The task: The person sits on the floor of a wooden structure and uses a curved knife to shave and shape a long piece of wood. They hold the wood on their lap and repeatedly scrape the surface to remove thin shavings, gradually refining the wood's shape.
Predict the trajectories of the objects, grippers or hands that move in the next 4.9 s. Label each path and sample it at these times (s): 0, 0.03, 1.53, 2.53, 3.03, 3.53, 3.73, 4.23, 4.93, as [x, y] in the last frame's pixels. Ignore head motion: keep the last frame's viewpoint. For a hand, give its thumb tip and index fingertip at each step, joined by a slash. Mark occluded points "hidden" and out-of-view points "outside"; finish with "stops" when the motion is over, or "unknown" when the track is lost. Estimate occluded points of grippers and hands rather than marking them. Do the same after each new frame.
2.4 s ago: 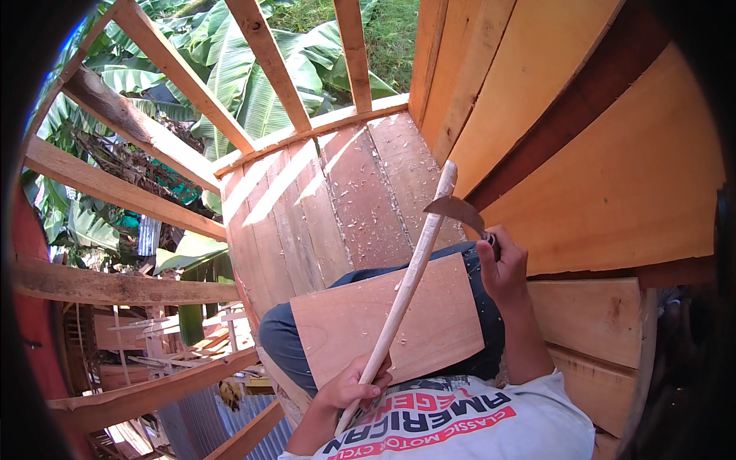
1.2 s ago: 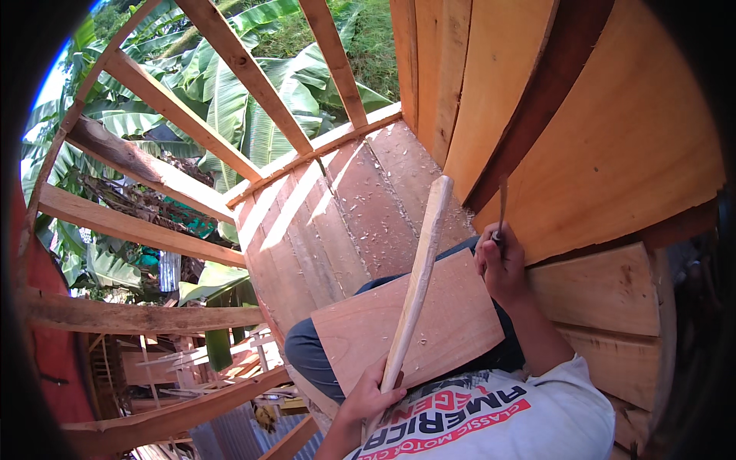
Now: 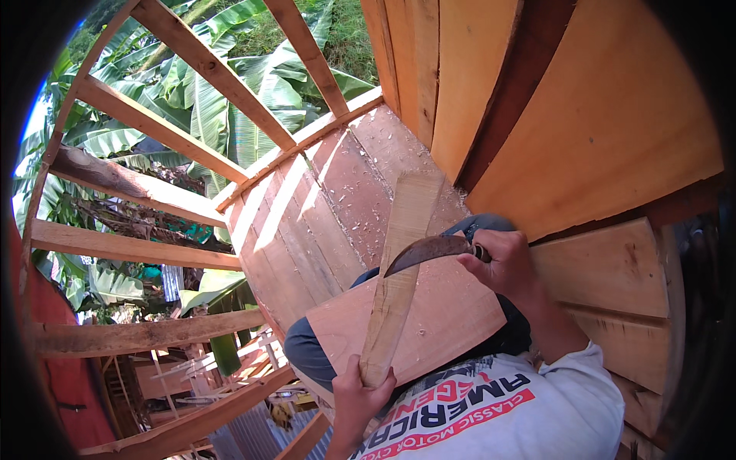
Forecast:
long pale piece of wood: [398, 279] [401, 281] [392, 275] [401, 291] [397, 294] [392, 289] [399, 298] [400, 290] [405, 294]
curved knife: [443, 246] [449, 241] [437, 257] [453, 237] [441, 255] [423, 289] [431, 264] [443, 233] [463, 194]
left hand: [393, 369]/[371, 362] [394, 370]/[372, 363] [392, 374]/[371, 369] [399, 381]/[375, 376] [397, 381]/[374, 376] [397, 382]/[375, 375] [399, 382]/[378, 374] [402, 379]/[380, 371] [407, 381]/[385, 373]
right hand: [454, 263]/[481, 256] [456, 258]/[483, 252] [447, 273]/[478, 268] [461, 252]/[492, 249] [448, 269]/[479, 261] [440, 286]/[471, 275] [443, 276]/[474, 269] [447, 261]/[479, 257] [458, 232]/[485, 239]

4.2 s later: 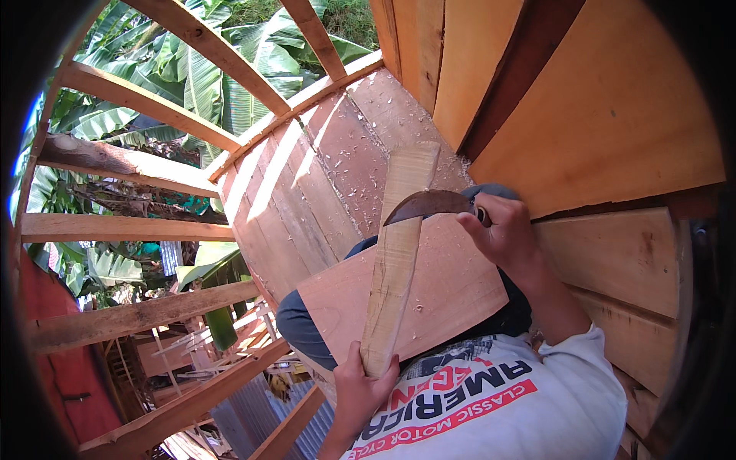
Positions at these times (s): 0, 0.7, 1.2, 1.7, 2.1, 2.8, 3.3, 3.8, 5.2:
long pale piece of wood: [396, 262] [401, 267] [387, 244] [439, 239] [447, 254] [452, 245] [431, 215] [441, 203] [431, 239]
curved knife: [443, 202] [465, 160] [455, 210] [465, 222] [477, 219] [483, 221] [497, 220] [467, 278] [516, 151]
left hand: [396, 358]/[373, 349] [402, 361]/[379, 351] [402, 348]/[377, 334] [439, 417]/[397, 335] outside [442, 408]/[408, 345] [424, 326]/[404, 308] [443, 331]/[423, 310] [439, 360]/[427, 334]
right hand: [447, 233]/[482, 230] [459, 202]/[488, 211] [461, 215]/[454, 248] [442, 250]/[432, 251] [452, 252]/[447, 259] [461, 250]/[464, 263] [468, 262]/[474, 279] [472, 237]/[492, 251] [486, 163]/[505, 184]

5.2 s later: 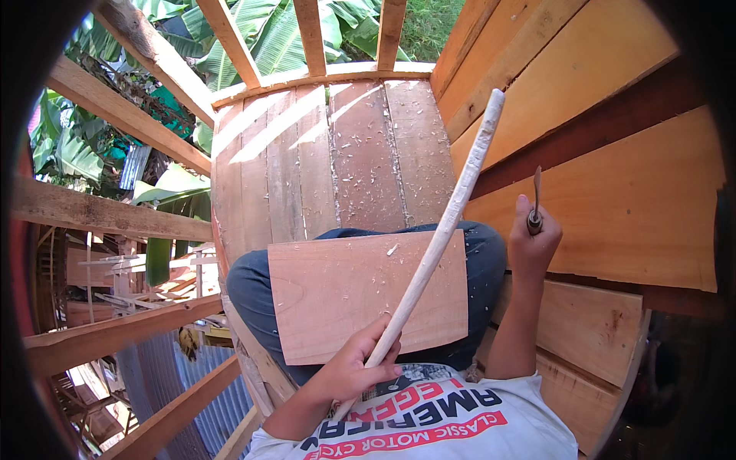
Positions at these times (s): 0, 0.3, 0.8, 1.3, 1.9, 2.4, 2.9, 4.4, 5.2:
long pale piece of wood: [435, 251] [372, 223] [401, 231] [398, 241] [421, 241] [392, 236] [398, 234] [401, 232] [412, 230]
curved knife: [536, 207] [427, 275] [422, 282] [495, 242] [435, 275] [412, 262] [413, 255] [408, 283] [408, 293]
left hand: [404, 370]/[397, 341] [372, 355]/[371, 328] [389, 351]/[386, 318] [383, 352]/[375, 328] [387, 350]/[374, 322] [375, 344]/[367, 310] [380, 344]/[372, 320] [364, 338]/[352, 310] [366, 341]/[358, 314]
right hand: [506, 205]/[514, 230] [420, 287]/[448, 285] [422, 292]/[462, 282] [484, 258]/[503, 269] [430, 283]/[478, 269] [406, 284]/[440, 280] [406, 285]/[439, 281] [428, 268]/[453, 269] [431, 264]/[456, 264]

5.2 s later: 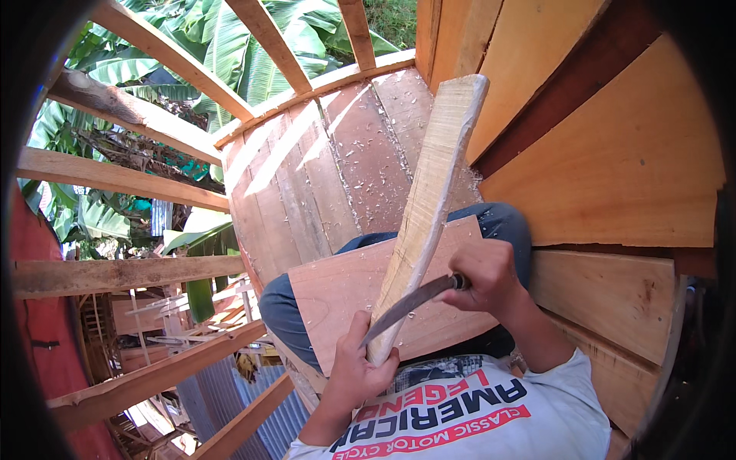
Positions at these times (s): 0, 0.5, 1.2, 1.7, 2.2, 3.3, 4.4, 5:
long pale piece of wood: [421, 228] [433, 234] [425, 247] [396, 241] [391, 242] [397, 249] [383, 254] [353, 259]
curved knife: [423, 294] [421, 311] [451, 241] [418, 272] [448, 207] [397, 287] [417, 247] [397, 236]
left hand: [393, 345]/[381, 321] [394, 351]/[383, 325] [400, 360]/[394, 334] [394, 363]/[390, 333] [376, 364]/[375, 338] [373, 360]/[383, 324] [373, 353]/[375, 326] [372, 328]/[373, 312]
right hand: [440, 262]/[470, 255] [436, 282]/[465, 265] [443, 254]/[459, 246] [436, 307]/[441, 303] [437, 277]/[440, 295] [421, 316]/[431, 314] [439, 270]/[448, 278] [437, 262]/[435, 247]

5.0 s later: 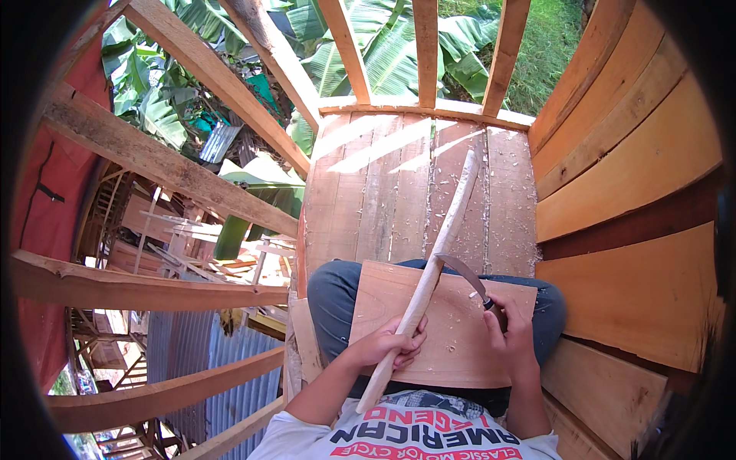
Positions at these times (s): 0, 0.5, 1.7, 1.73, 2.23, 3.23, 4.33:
long pale piece of wood: [429, 278] [437, 291] [444, 283] [444, 283] [444, 288] stops
curved knife: [469, 276] [474, 260] [442, 297] [441, 296] [461, 284] [475, 283] [484, 254]
left hand: [419, 346]/[422, 331] [423, 344]/[429, 335] [412, 355]/[424, 339] [411, 356]/[423, 339] [412, 359]/[426, 341] [416, 366]/[428, 344] [418, 362]/[427, 339]
right hand: [492, 312]/[497, 299] [477, 292]/[492, 293] [469, 299]/[483, 300] [463, 305]/[478, 305] [473, 304]/[486, 307] [475, 295]/[501, 304] [486, 271]/[498, 290]

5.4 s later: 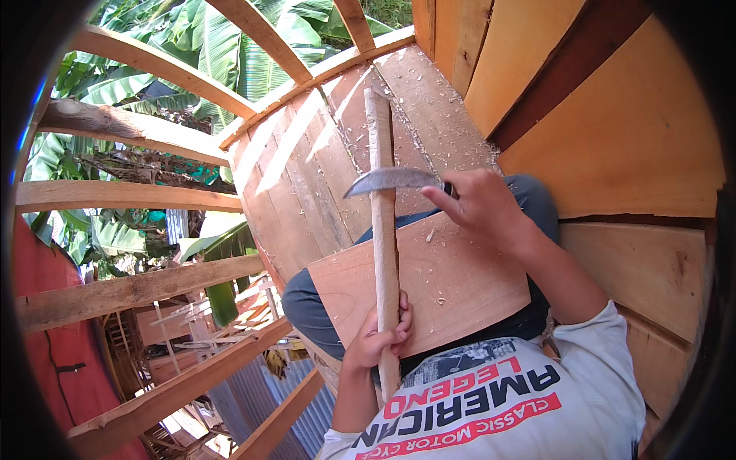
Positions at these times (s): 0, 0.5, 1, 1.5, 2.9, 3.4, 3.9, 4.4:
long pale piece of wood: [385, 239] [394, 240] [389, 240] [389, 239] [345, 288] [424, 251] [424, 243] [408, 275]
curved knife: [414, 177] [408, 175] [406, 170] [419, 135] [531, 187] [561, 157] [534, 148] [433, 281]
left hand: [404, 334]/[405, 305] [414, 329]/[410, 300] [406, 330]/[408, 300] [408, 334]/[404, 306] [405, 257]/[383, 231] [445, 360]/[422, 317] [384, 348]/[347, 345] [403, 377]/[382, 384]
right hand: [415, 212]/[445, 207] [414, 212]/[443, 209] [417, 183]/[452, 189] [428, 156]/[452, 175] [496, 195]/[499, 209] [519, 164]/[524, 171] [514, 158]/[513, 194] [437, 293]/[469, 280]

